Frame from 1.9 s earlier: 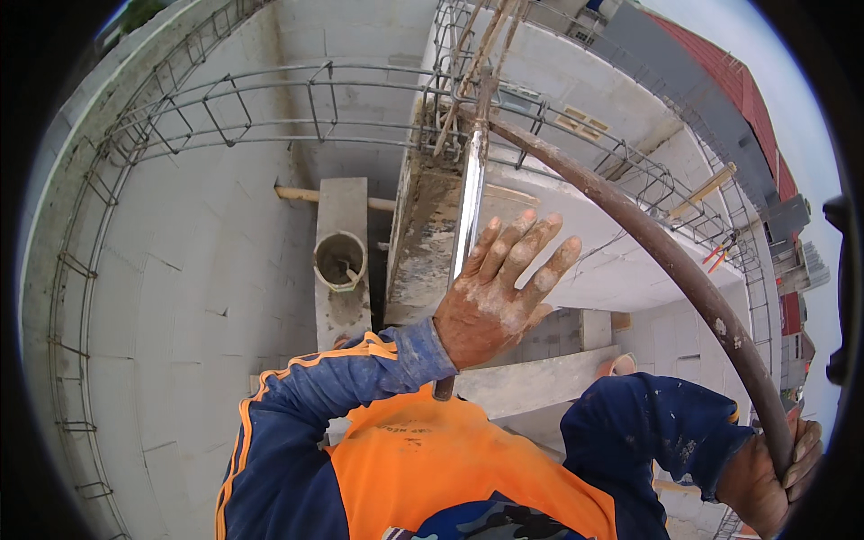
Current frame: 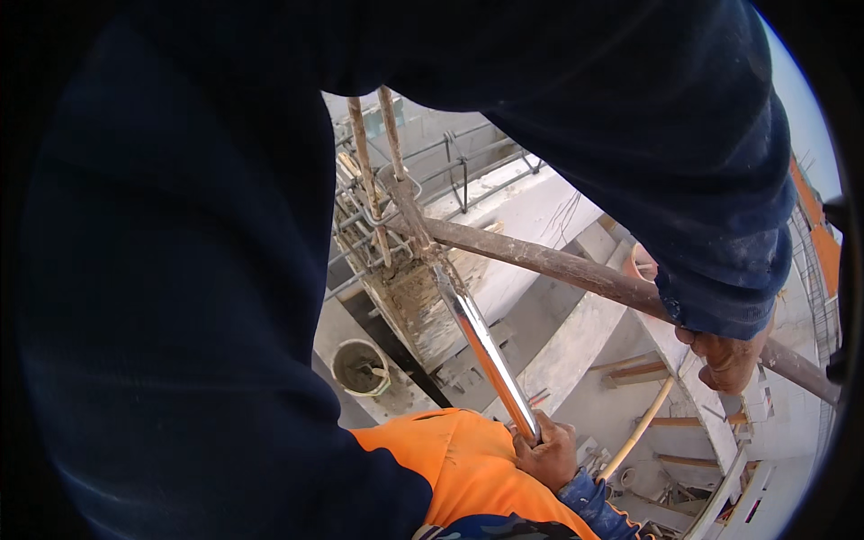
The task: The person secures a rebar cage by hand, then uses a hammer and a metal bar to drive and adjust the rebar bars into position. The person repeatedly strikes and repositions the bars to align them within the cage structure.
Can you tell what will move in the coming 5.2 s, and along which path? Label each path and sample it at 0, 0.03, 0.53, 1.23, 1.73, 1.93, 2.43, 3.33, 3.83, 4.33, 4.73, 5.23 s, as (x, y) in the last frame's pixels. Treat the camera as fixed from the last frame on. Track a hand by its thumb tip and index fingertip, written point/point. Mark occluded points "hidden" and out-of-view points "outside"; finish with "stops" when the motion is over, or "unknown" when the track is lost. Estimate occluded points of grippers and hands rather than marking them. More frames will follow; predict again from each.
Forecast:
chrome-handled rebar bending tool: (466, 313) (466, 314) (458, 310) (471, 317) (503, 276) (513, 277) (493, 278) (478, 277) (497, 314) (456, 332) (493, 396) (693, 363)
long rusty metal bar: (607, 281) (607, 281) (622, 294) (705, 316) (589, 263) (603, 272) (594, 278) (602, 275) (610, 308) (577, 315) (568, 350) (598, 357)
left hand: (463, 434)/(469, 407) (453, 430)/(460, 403) (456, 409)/(464, 381) (693, 371)/(700, 348) (619, 292)/(619, 278) (628, 298)/(625, 288) (619, 303)/(612, 292) (613, 293)/(619, 275) (572, 305)/(584, 296) (547, 315)/(549, 312) (543, 350)/(553, 344) (543, 339)/(554, 329)
right hand: (517, 435)/(521, 420) (518, 435)/(521, 420) (509, 433)/(516, 419) (514, 434)/(514, 421) (517, 434)/(519, 422) (517, 428)/(518, 420) (495, 408)/(493, 403) (493, 400)/(491, 397) (536, 429)/(534, 421) (527, 404)/(527, 402) (556, 449)/(559, 445) (609, 443)/(612, 431)

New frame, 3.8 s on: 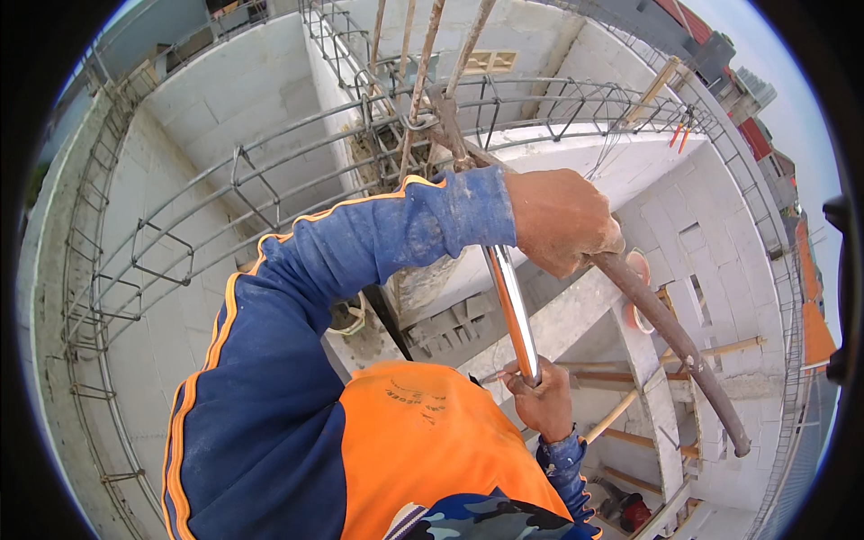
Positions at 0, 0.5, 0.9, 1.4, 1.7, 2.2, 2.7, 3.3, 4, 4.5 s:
chrome-handled rebar bending tool: (494, 256) (449, 269) (468, 347) (669, 361) (762, 387) (660, 520) outside outside outside (678, 505)
long rusty metal bar: (607, 265) (571, 274) (556, 306) (585, 316) (588, 332) (601, 328) (571, 349) (513, 354) (546, 327) (580, 309)
left hand: (572, 253)/(584, 248) (543, 266)/(545, 266) (533, 299)/(543, 295) (537, 283)/(550, 274) (559, 313)/(551, 275) (553, 298)/(551, 282) (550, 306)/(534, 274) (491, 313)/(494, 289) (546, 307)/(528, 286) (560, 300)/(565, 279)
right hand: (510, 380)/(508, 372) (503, 358)/(503, 356) (519, 417)/(523, 413) (575, 419)/(578, 410) (624, 401)/(674, 380) (655, 491)/(702, 474) outside/(637, 524) outside outside outside/(685, 538)

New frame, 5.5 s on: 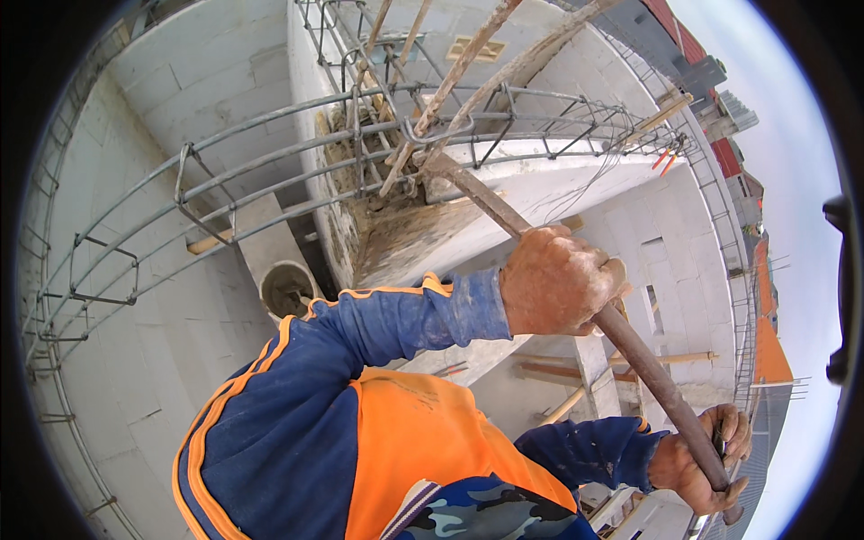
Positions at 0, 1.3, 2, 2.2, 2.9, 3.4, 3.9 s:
chrome-handled rebar bending tool: (705, 499) (720, 496) (630, 519) (640, 531) (753, 451) (784, 408) (784, 426)
long rusty metal bar: (614, 328) (635, 323) (591, 359) (606, 366) (659, 274) (656, 239) (667, 248)
left hand: (604, 306)/(594, 285) (619, 280)/(593, 272) (582, 310)/(554, 300) (592, 302)/(563, 297) (647, 239)/(620, 240) (654, 224)/(636, 212) (656, 217)/(627, 219)
right hand: (740, 478)/(730, 462) (753, 466)/(751, 438) (667, 486)/(657, 462) (684, 492)/(676, 460) (791, 381)/(775, 374) (813, 357)/(807, 346) (807, 349)/(804, 339)

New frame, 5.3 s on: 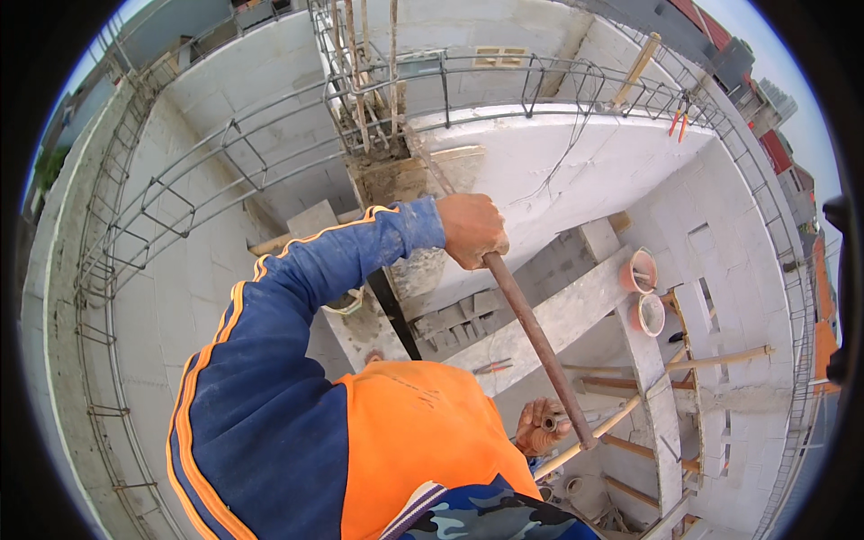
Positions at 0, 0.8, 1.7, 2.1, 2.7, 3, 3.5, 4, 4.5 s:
chrome-handled rebar bending tool: (549, 427) (615, 378) (501, 376) (536, 360) (524, 371) (569, 384) (569, 409) (590, 357) (612, 369)
long rusty metal bar: (509, 288) (559, 384) (500, 365) (512, 362) (518, 360) (539, 390) (557, 401) (561, 359) (566, 302)
left hand: (477, 259)/(480, 253) (513, 382)/(516, 372) (326, 93)/(321, 65) (331, 96)/(321, 74) (458, 109)/(455, 70) (442, 88)/(435, 86) (448, 94)/(436, 87) (448, 178)/(454, 152) (502, 251)/(469, 247)
right hand: (570, 432)/(557, 406) (558, 401)/(585, 366) (497, 370)/(513, 365) (496, 363)/(509, 359) (505, 365)/(514, 355) (516, 395)/(524, 385) (540, 402)/(550, 394) (563, 368)/(573, 354) (627, 360)/(646, 347)

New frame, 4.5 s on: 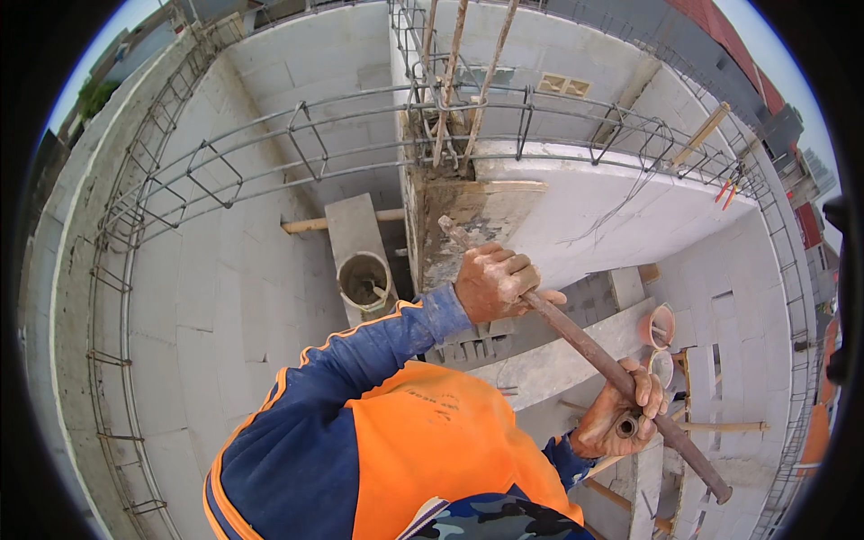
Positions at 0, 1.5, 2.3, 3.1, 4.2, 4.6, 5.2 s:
chrome-handled rebar bending tool: (626, 428) (529, 433) (595, 455) (733, 405) (783, 336) (678, 394) (649, 347)
long rusty metal bar: (601, 359) (546, 253) (619, 181) (660, 133) (661, 99) (655, 175) (630, 216)
left hand: (551, 297)/(521, 287) (497, 193)/(496, 170) (460, 134)/(426, 93) (456, 127)/(434, 107) (456, 128)/(436, 107) (453, 132)/(430, 108) (462, 122)/(429, 104)
right hand: (643, 423)/(660, 414) (591, 446)/(602, 392) (790, 445)/(758, 383) unknown

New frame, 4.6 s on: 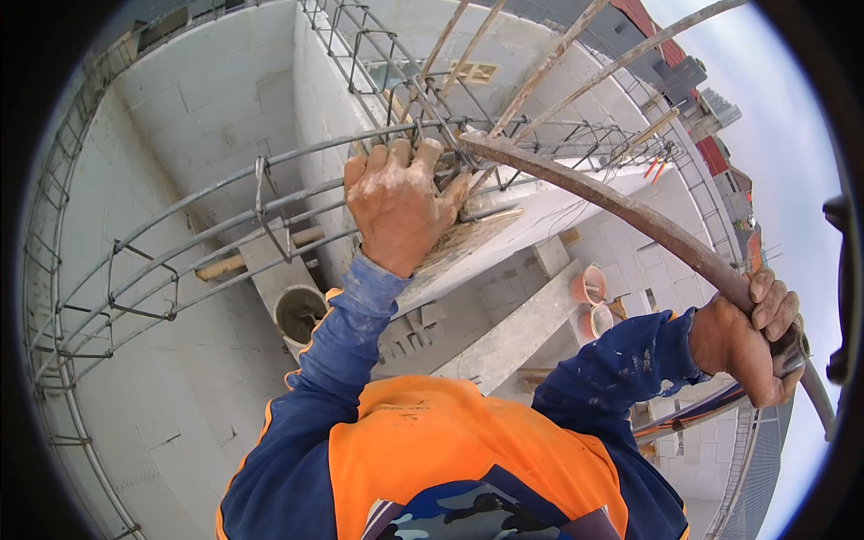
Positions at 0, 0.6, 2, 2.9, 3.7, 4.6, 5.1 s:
chrome-handled rebar bending tool: (709, 406) (662, 362) (626, 424) (580, 449) (606, 413) (613, 387) (652, 341)
long rusty metal bar: (679, 243) (637, 259) (591, 370) (570, 412) (586, 389) (592, 368) (650, 318)
left hand: (462, 182)/(434, 153) (476, 171)/(427, 146) (477, 165)/(434, 130) (480, 174)/(424, 117) (408, 30)/(358, 18) (423, 49)/(398, 70) (564, 359)/(553, 313)
right hand: (790, 370)/(776, 341) (716, 364)/(708, 338) (633, 423)/(629, 418) (603, 430)/(599, 421) (605, 389)/(593, 386) (606, 367)/(593, 365) (660, 322)/(644, 315)

